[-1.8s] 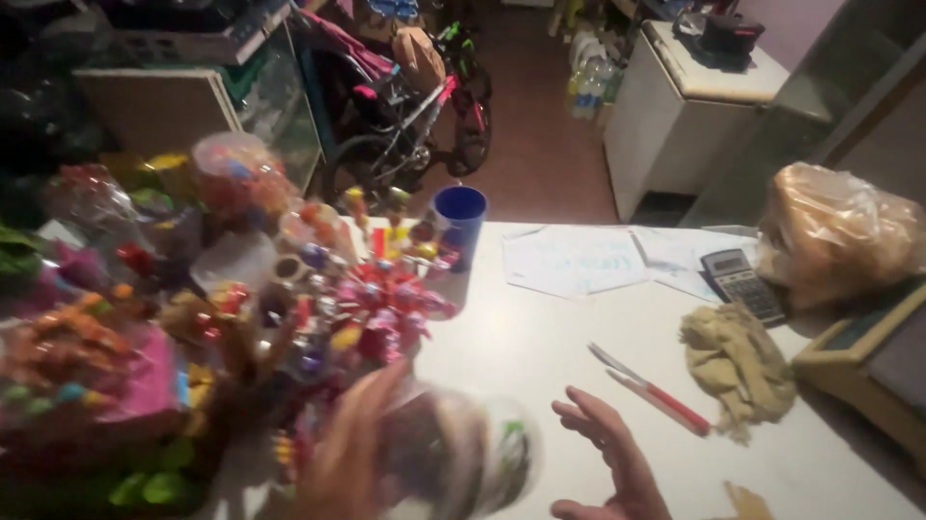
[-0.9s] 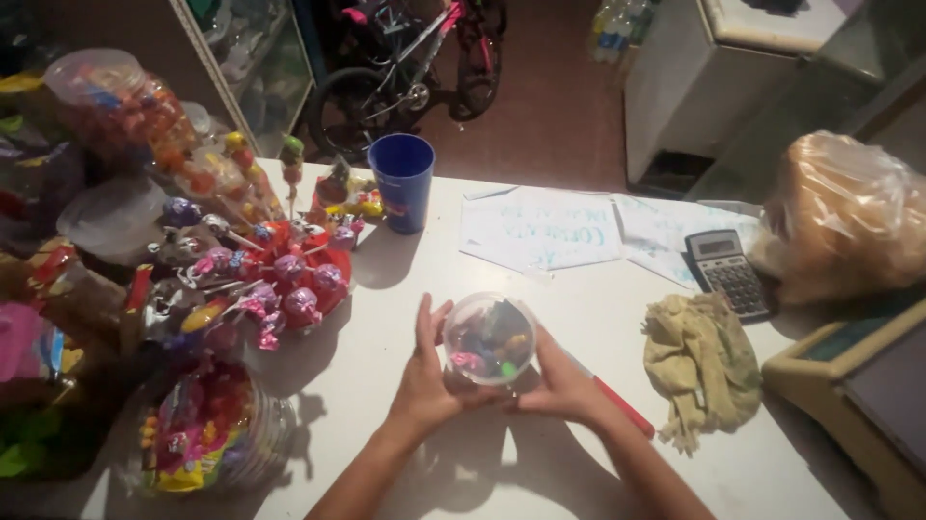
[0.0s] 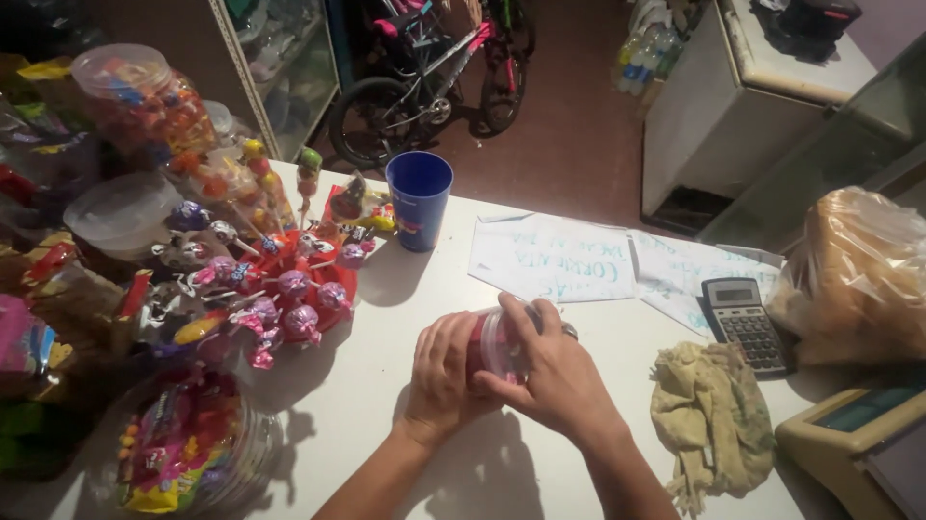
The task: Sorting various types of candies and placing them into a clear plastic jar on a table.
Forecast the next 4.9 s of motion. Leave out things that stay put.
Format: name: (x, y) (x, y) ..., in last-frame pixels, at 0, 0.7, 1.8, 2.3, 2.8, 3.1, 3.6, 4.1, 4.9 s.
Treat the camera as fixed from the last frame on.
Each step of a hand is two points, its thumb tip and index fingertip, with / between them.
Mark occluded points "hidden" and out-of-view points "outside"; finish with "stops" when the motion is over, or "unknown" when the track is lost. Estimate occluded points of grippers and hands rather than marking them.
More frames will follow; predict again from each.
clear plastic candy jar: (485, 354) (480, 334) (468, 346) (473, 352) (455, 340) (454, 347) (461, 350) (470, 351) (463, 344)
round translucent jar lid: (505, 348) (530, 292) (548, 279) (506, 262) (586, 338) stops
pink wrapped lollipop: hidden hidden hidden hidden (482, 361) (472, 378) (497, 383) (502, 374) (512, 358)
left hand: (513, 374)/(473, 321) (447, 361)/(430, 297) (416, 330)/(443, 311) (420, 325)/(459, 313) (399, 323)/(445, 317) (397, 322)/(457, 316) (405, 324)/(453, 309) (413, 325)/(453, 309) (405, 320)/(455, 308)
right hand: (475, 377)/(501, 295) (527, 335)/(527, 275) (508, 362)/(499, 300) (548, 364)/(551, 290) (554, 364)/(569, 325) (547, 342)/(560, 297) (509, 368)/(508, 354) (501, 383)/(499, 358) (528, 357)/(523, 357)

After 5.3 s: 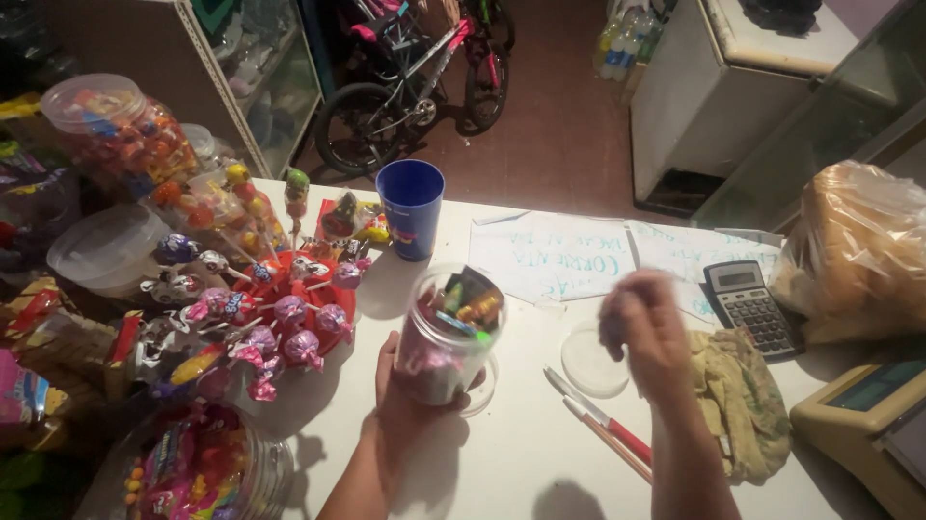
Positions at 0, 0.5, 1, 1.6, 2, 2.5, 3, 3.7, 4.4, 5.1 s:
clear plastic candy jar: (447, 338) (445, 327) (464, 333) (490, 380) (483, 372) (513, 331) (510, 329) (514, 327) (476, 293) (493, 298)
pink wrapped lollipop: (613, 335) (571, 371) (541, 396) stops
pink wrapped lollipop: hidden hidden hidden hidden hidden hidden hidden hidden (615, 301) (457, 190)
candy with bright green cap: hidden (478, 314) (498, 334) hidden hidden hidden hidden hidden hidden hidden
left hand: (422, 351)/(446, 327) (402, 331)/(470, 331) (406, 330)/(463, 334) (439, 343)/(492, 359) (427, 333)/(475, 347) (477, 282)/(505, 308) (475, 277)/(495, 304) (464, 283)/(498, 312) (415, 279)/(459, 285) (440, 285)/(457, 288)
right hand: (618, 302)/(609, 299) (525, 364)/(524, 352) (541, 328)/(534, 313) (512, 414)/(514, 401) (493, 393)/(499, 383) (528, 354)/(510, 324) (521, 352)/(506, 325) (521, 361)/(523, 347) (608, 302)/(599, 293) (448, 203)/(445, 180)

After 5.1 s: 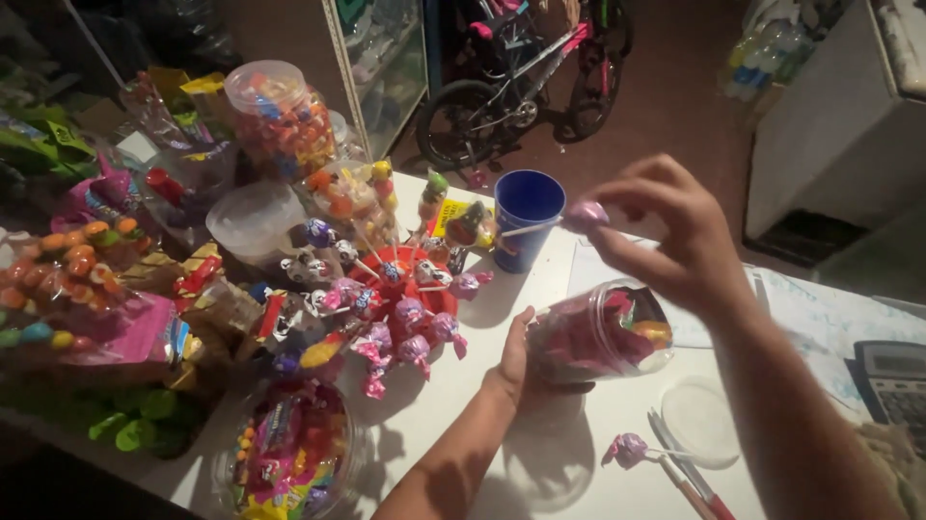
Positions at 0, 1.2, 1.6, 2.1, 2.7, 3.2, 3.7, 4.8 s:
clear plastic candy jar: (600, 334) (593, 332) (593, 332) (592, 334) (585, 322) (581, 326) (582, 320) (578, 314)
pink wrapped lollipop: (628, 449) (628, 449) (628, 449) (628, 449) (628, 449) (612, 440) (549, 426) (460, 346)
pink wrapped lollipop: (586, 215) (488, 250) (488, 255) (490, 260) (482, 259) stops
left hand: (543, 308)/(561, 316) (534, 301)/(575, 311) (532, 296)/(580, 309) (533, 298)/(578, 310) (527, 293)/(570, 304) (526, 305)/(574, 308) (516, 300)/(563, 317) (454, 364)/(503, 292)
right hand: (587, 234)/(588, 208) (488, 256)/(482, 243) (492, 260)/(483, 244) (498, 268)/(490, 248) (688, 396)/(677, 368) (620, 448)/(608, 447) (530, 433)/(532, 404) (453, 362)/(457, 342)

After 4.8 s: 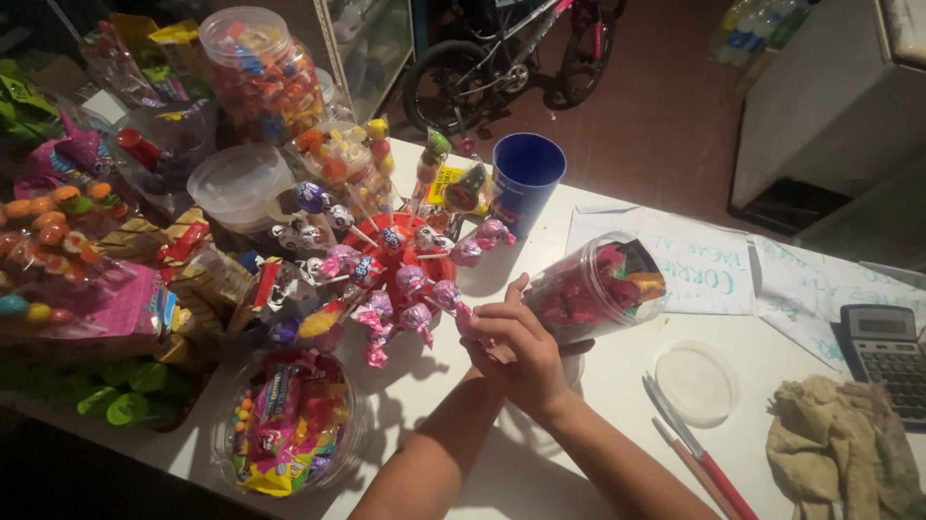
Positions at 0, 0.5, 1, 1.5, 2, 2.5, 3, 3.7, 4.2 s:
clear plastic candy jar: (595, 290) (596, 293) (594, 291) (596, 291) (603, 305) (559, 317) (612, 296) (637, 300) (602, 304)
pink wrapped lollipop: (470, 324) (459, 318) (459, 328) (459, 327) (453, 336) stops
candy with bright green cap: hidden hidden hidden hidden hidden hidden hidden (657, 282) (606, 299)
pink wrapped lollipop: hidden hidden hidden hidden hidden hidden hidden (565, 288) (538, 271)
left hand: (465, 343)/(515, 268) (470, 317)/(475, 313) (516, 281)/(482, 319) (536, 280)/(522, 310) (572, 269)/(623, 286) (504, 273)/(552, 276) (539, 283)/(597, 283) (583, 291)/(596, 279) (545, 282)/(565, 278)
right hand: (466, 341)/(470, 320) (453, 336)/(455, 319) (458, 349)/(459, 338) (468, 356)/(473, 345) (656, 333)/(667, 322) (651, 386)/(660, 329) (664, 333)/(684, 323) (739, 284)/(704, 273) (674, 342)/(662, 309)

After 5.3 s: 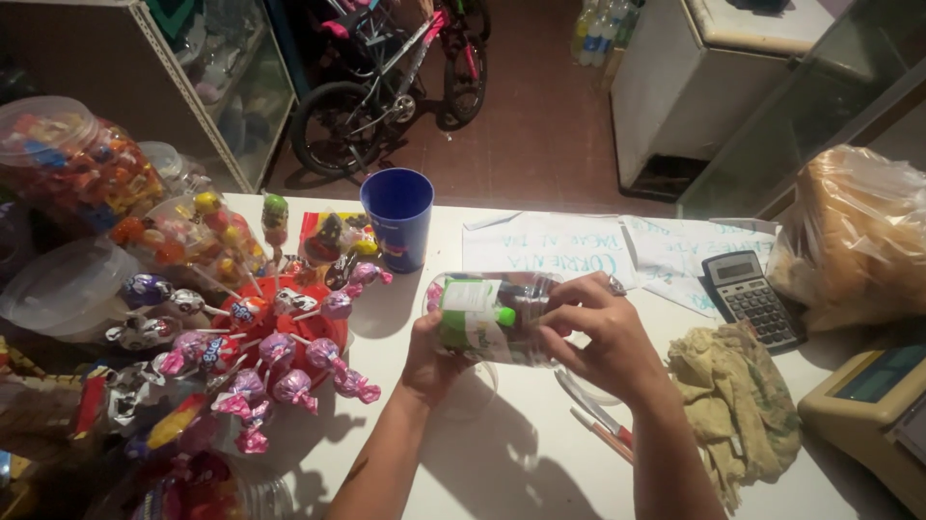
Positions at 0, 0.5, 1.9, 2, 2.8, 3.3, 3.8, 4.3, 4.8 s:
clear plastic candy jar: (495, 318) (498, 319) (488, 344) (487, 344) (489, 328) (500, 337) stops
pink wrapped lollipop: (434, 296) (438, 297) hidden hidden (428, 303) (441, 311) (432, 316) (443, 313) (442, 310)
left hand: (438, 303)/(468, 303) (446, 301)/(475, 300) (412, 315)/(477, 292) (410, 321)/(460, 296) (435, 326)/(469, 301) (449, 338)/(474, 291) (438, 337)/(467, 285) (446, 336)/(474, 286) (456, 324)/(466, 277)
right hand: (539, 332)/(542, 331) (532, 322)/(509, 299) (545, 318)/(543, 309) (534, 333)/(530, 326) (554, 342)/(534, 338) (517, 345)/(506, 332) (520, 366)/(502, 342) (517, 362)/(511, 338) (493, 335)/(501, 342)

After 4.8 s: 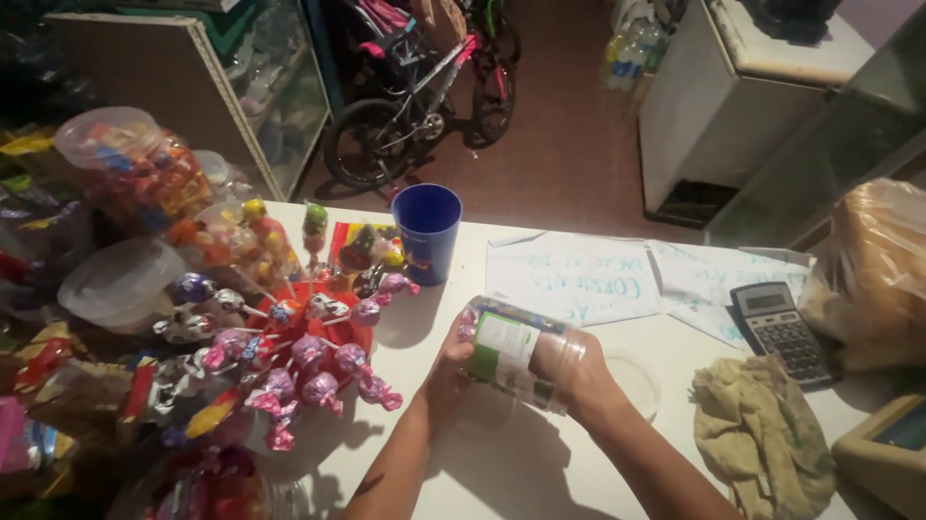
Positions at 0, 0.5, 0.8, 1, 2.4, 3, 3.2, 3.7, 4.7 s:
clear plastic candy jar: (521, 354) (497, 343) (498, 343) (495, 338) (480, 331) stops
pink wrapped lollipop: (467, 324) (440, 321) (442, 318) (437, 316) (386, 177) (335, 219) (331, 227) stops
left hand: (482, 338)/(492, 293) (444, 343)/(473, 300) (445, 344)/(477, 309) (442, 341)/(470, 311) (420, 317)/(451, 293) (412, 311)/(443, 303) (411, 308)/(441, 299) (409, 308)/(441, 302) (412, 313)/(453, 302)
right hand: (517, 352)/(524, 360) (534, 346)/(534, 344) (536, 354)/(539, 360) (545, 351)/(532, 340) (393, 191)/(382, 166) (324, 243)/(323, 221) (325, 245)/(332, 227) (330, 242)/(323, 224) (325, 251)/(332, 232)

